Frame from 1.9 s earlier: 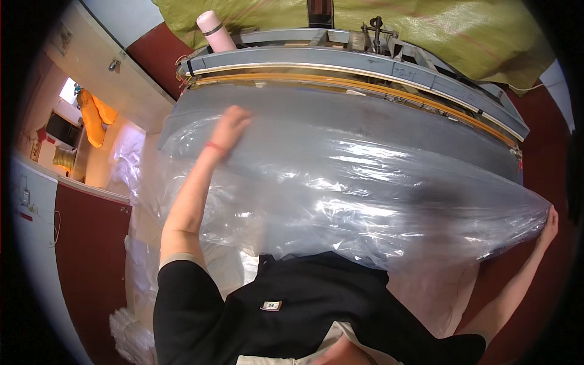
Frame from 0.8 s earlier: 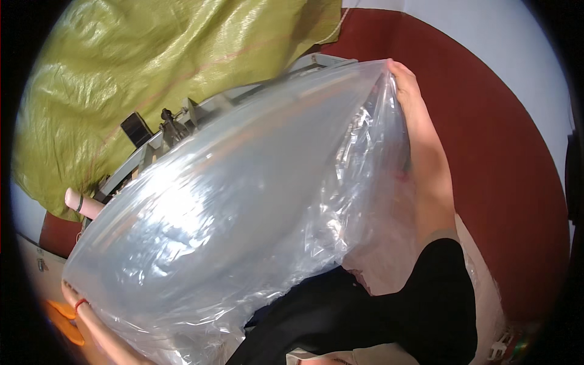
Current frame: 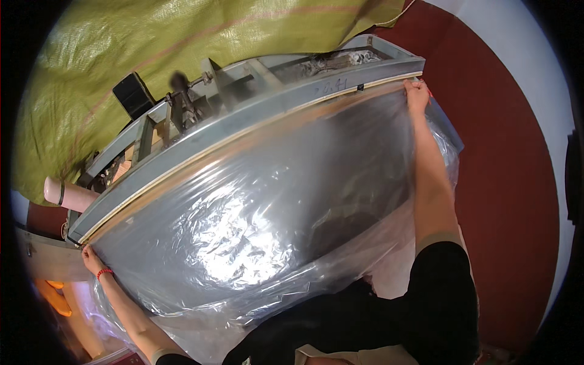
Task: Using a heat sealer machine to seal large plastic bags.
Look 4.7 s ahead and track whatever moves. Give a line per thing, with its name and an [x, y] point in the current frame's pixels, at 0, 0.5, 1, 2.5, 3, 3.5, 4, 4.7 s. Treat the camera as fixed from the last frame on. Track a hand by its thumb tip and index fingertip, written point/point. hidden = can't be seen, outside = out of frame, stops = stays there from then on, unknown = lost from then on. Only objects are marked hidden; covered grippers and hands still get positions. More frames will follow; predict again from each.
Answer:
large clear plastic bag: [265, 214] [254, 231] [228, 291] [262, 267] [309, 231] [291, 228] [264, 280] [246, 281]
left hand: [86, 244]/[88, 245] [91, 242]/[92, 242] [96, 286]/[96, 286] [107, 267]/[104, 264] [117, 225]/[118, 219] [413, 245]/[415, 231] [137, 342]/[128, 311] [162, 331]/[161, 332]
right hand: [406, 81]/[410, 84] [423, 72]/[418, 80] [477, 102]/[480, 97] [452, 117]/[456, 121] [441, 118]/[446, 121] [440, 117]/[445, 120] [443, 115]/[448, 115] [443, 113]/[447, 114]

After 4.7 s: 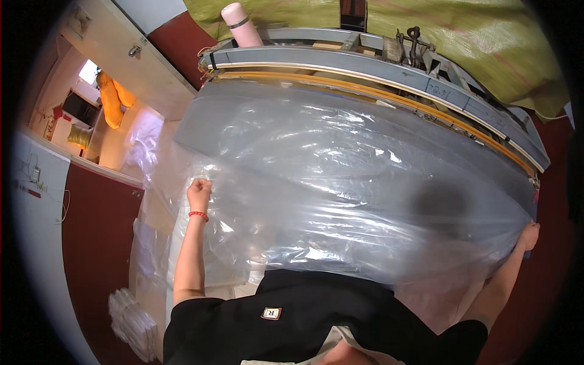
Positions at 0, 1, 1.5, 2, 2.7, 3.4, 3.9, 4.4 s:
large clear plastic bag: [333, 201] [340, 200] [385, 176] [390, 170] [358, 187] [268, 202] [307, 182] [333, 170]
left hand: [209, 182]/[207, 182] [248, 108]/[245, 107] [211, 83]/[214, 89] [222, 78]/[224, 80] [244, 81]/[245, 92] [251, 120]/[252, 119] [281, 82]/[282, 87] [317, 80]/[314, 84]
right hand: [534, 221]/[534, 225] [549, 251]/[546, 248] [532, 177]/[530, 181] [543, 187]/[540, 189] [547, 250]/[548, 251] [269, 126]/[274, 130] [388, 154]/[391, 156] [419, 119]/[422, 125]

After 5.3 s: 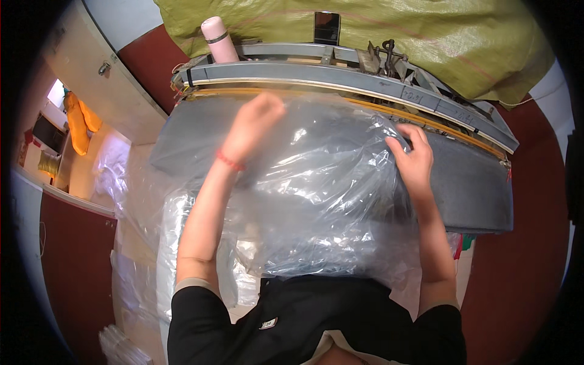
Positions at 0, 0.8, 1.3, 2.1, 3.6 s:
large clear plastic bag: [306, 187] [283, 216] [281, 202] [374, 184] [303, 197]
left hand: [283, 110]/[281, 112] [269, 146]/[262, 145] [115, 153]/[113, 145] [188, 97]/[187, 97] [217, 156]/[217, 126]
right hand: [392, 139]/[400, 131] [297, 121]/[292, 114] [494, 166]/[492, 165] [507, 183]/[507, 181] [507, 185]/[506, 187]

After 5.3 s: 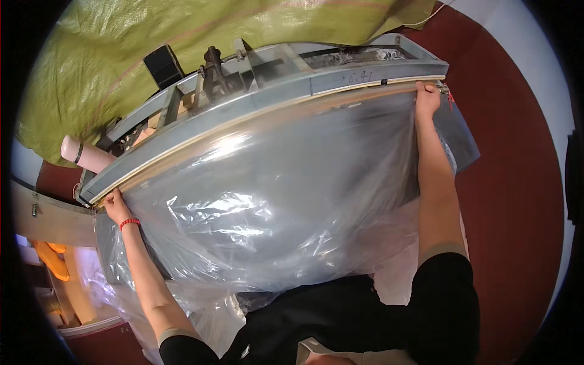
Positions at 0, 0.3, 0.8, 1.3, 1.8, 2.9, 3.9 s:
large clear plastic bag: [274, 201] [265, 216] [209, 257] [267, 231] [254, 247] [265, 220] [262, 257]
left hand: [113, 190]/[116, 193] [109, 196]/[112, 195] [92, 247]/[89, 246] [153, 295]/[151, 283] [175, 228]/[156, 210] [122, 183]/[125, 186] [193, 222]/[194, 216]
right hand: [423, 81]/[425, 86] [428, 82]/[428, 83] [232, 161]/[239, 159] [430, 136]/[431, 135] [433, 136]/[434, 138] [398, 84]/[402, 88] [427, 210]/[433, 212]

